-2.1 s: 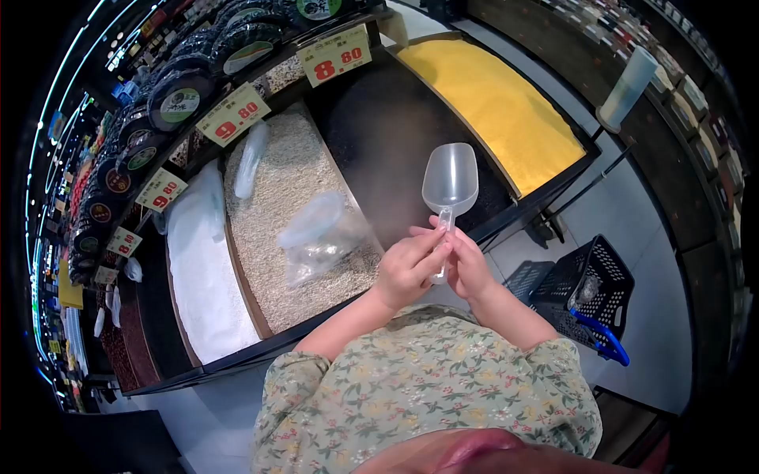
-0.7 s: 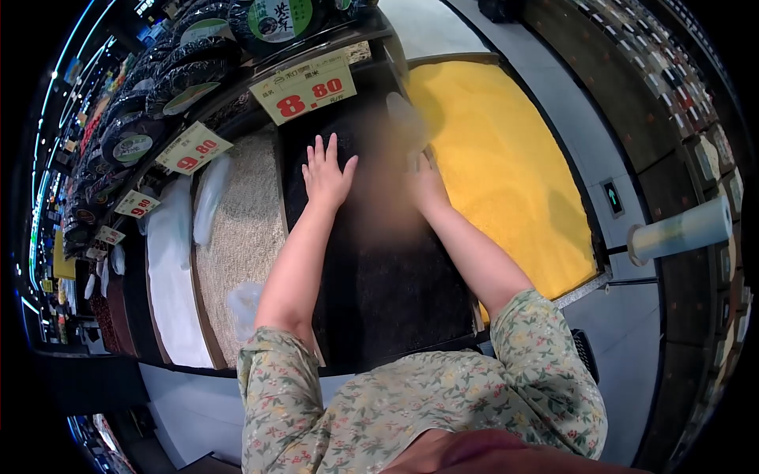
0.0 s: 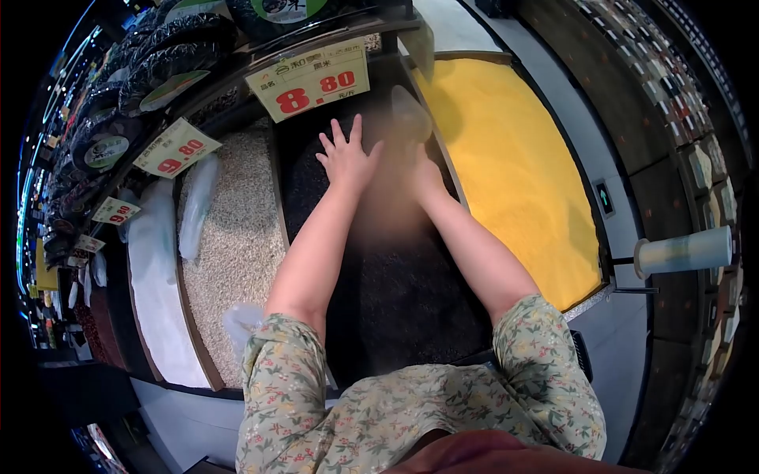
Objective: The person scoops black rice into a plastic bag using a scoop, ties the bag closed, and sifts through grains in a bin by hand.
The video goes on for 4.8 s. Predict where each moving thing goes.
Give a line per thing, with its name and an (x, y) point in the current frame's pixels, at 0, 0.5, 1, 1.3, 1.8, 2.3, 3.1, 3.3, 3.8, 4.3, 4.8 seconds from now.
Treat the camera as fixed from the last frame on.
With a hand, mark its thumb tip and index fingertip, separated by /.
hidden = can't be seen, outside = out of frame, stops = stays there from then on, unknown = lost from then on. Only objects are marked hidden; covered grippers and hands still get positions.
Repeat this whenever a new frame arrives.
clear plastic scoop: (412, 121) (407, 107) (402, 95) (402, 94) (405, 100) (397, 117) (428, 155) (440, 168) (385, 214) (347, 264) (363, 268)
right hand: (397, 169)/(409, 141) (392, 144)/(412, 130) (390, 129)/(402, 119) (391, 128)/(402, 118) (406, 134)/(417, 122) (401, 149)/(409, 140) (435, 202)/(436, 180) (453, 219)/(445, 197) (413, 287)/(408, 261) (409, 135)/(429, 114) (409, 202)/(416, 171)

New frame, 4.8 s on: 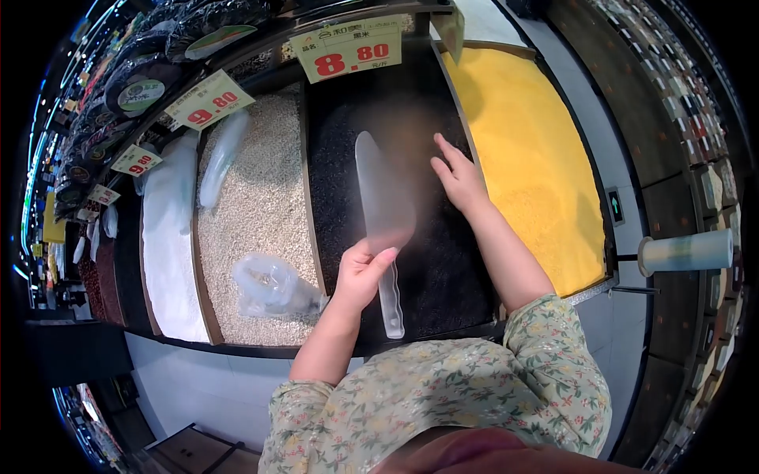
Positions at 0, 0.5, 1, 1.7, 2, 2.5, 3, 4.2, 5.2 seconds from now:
clear plastic scoop: (385, 211) (426, 276) (433, 261) (401, 149) (387, 107) (347, 92) (338, 92) (355, 123) (404, 188)
left hand: (392, 252)/(400, 234) (433, 320)/(434, 308) (313, 336)/(310, 324) (272, 335)/(262, 325) stops
right hand: (432, 163)/(440, 137) (420, 337)/(416, 311) (430, 322)/(436, 290) (411, 192)/(424, 163) (392, 138)/(402, 120) (353, 113)/(360, 111) (346, 108)/(356, 111) (370, 139)/(371, 119) (445, 232)/(442, 195)

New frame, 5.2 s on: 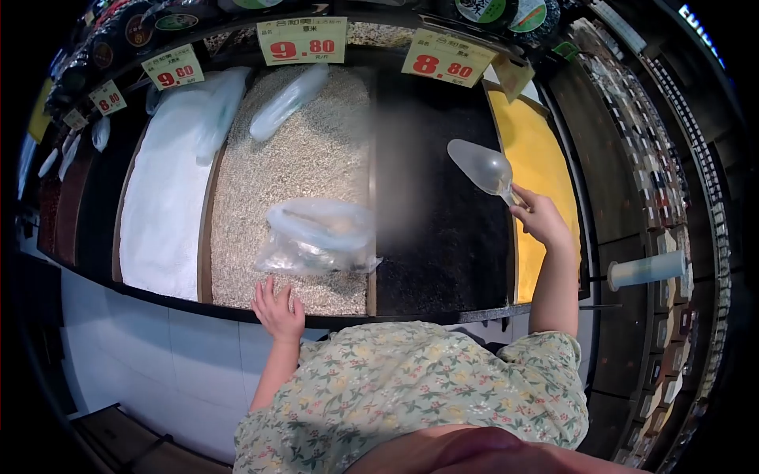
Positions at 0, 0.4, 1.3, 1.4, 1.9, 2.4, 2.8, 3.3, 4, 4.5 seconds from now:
clear plastic scoop: (487, 172) (466, 168) (451, 130) (451, 135) (486, 195) (460, 193) (464, 165) (486, 199) (463, 233) (473, 201)
right hand: (513, 209)/(513, 184) (477, 194)/(481, 178) (469, 132)/(472, 137) (468, 141)/(469, 144) (512, 234)/(511, 210) (476, 219)/(473, 213) (483, 171)/(484, 167) (510, 227)/(508, 215) (473, 259)/(474, 253) (494, 208)/(495, 210)

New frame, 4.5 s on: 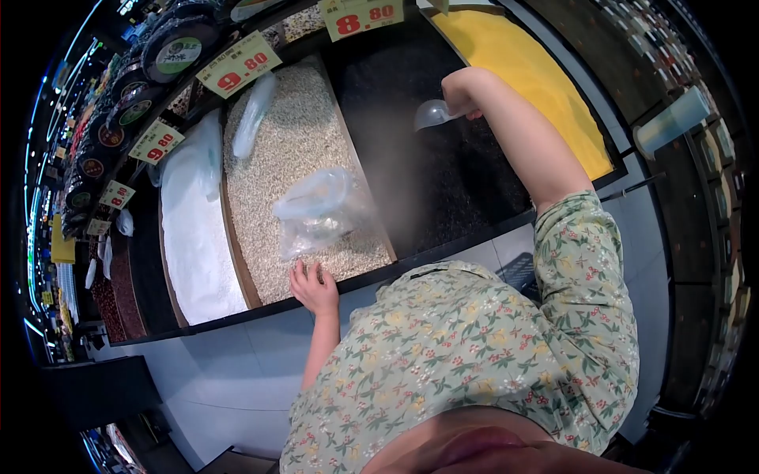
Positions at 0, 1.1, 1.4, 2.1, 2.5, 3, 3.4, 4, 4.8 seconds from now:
clear plastic scoop: (434, 114) (461, 175) (453, 156) (457, 152) (476, 166) (401, 128) (385, 120) (416, 98) (396, 96)
right hand: (457, 110)/(462, 112) (483, 204)/(483, 187) (483, 172)/(478, 166) (491, 166)/(496, 159) (520, 201)/(518, 178) (442, 160)/(437, 138) (429, 148)/(418, 126) (446, 126)/(441, 101) (434, 132)/(429, 108)

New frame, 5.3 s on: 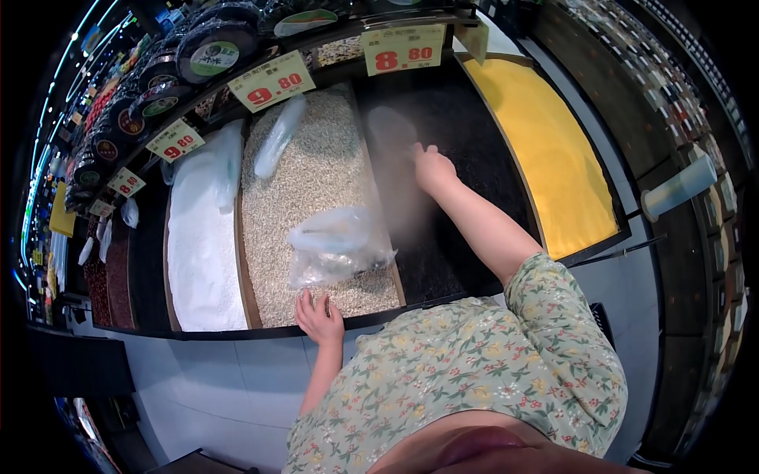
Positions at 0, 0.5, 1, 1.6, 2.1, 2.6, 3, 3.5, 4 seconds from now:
clear plastic scoop: (395, 133) (416, 108) (445, 105) (449, 211) (428, 223) (454, 196) (472, 187) (430, 203) (418, 201)
right hand: (423, 166)/(420, 146) (441, 139)/(441, 122) (458, 133)/(458, 127) (484, 255)/(482, 227) (463, 263)/(461, 239) (481, 238)/(480, 214) (489, 232)/(493, 209) (463, 245)/(461, 219) (451, 238)/(448, 215)

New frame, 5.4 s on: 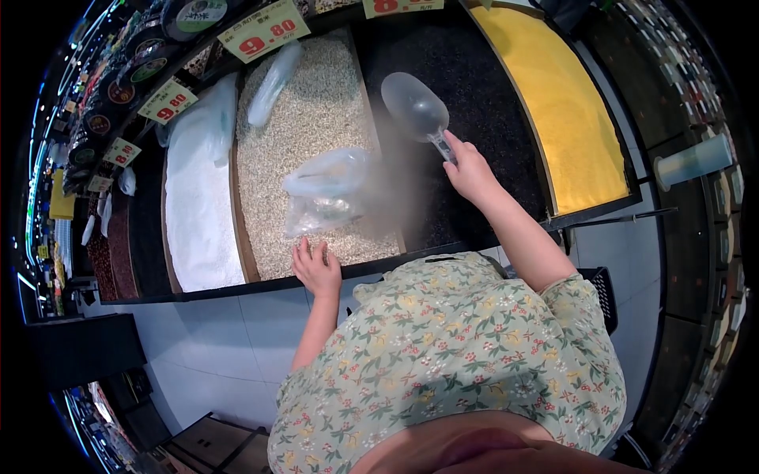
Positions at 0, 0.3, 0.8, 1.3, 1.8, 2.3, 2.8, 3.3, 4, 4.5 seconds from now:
clear plastic scoop: (420, 111) (398, 102) (399, 96) (428, 79) (441, 60) (386, 69) (381, 63) (402, 39) (457, 34) (521, 92)
right hand: (446, 166)/(448, 133) (418, 153)/(416, 123) (426, 143)/(419, 116) (449, 123)/(447, 96) (456, 107)/(460, 81) (408, 107)/(406, 84) (405, 98)/(398, 79) (424, 62)/(418, 48) (479, 56)/(477, 49) (556, 142)/(541, 125)

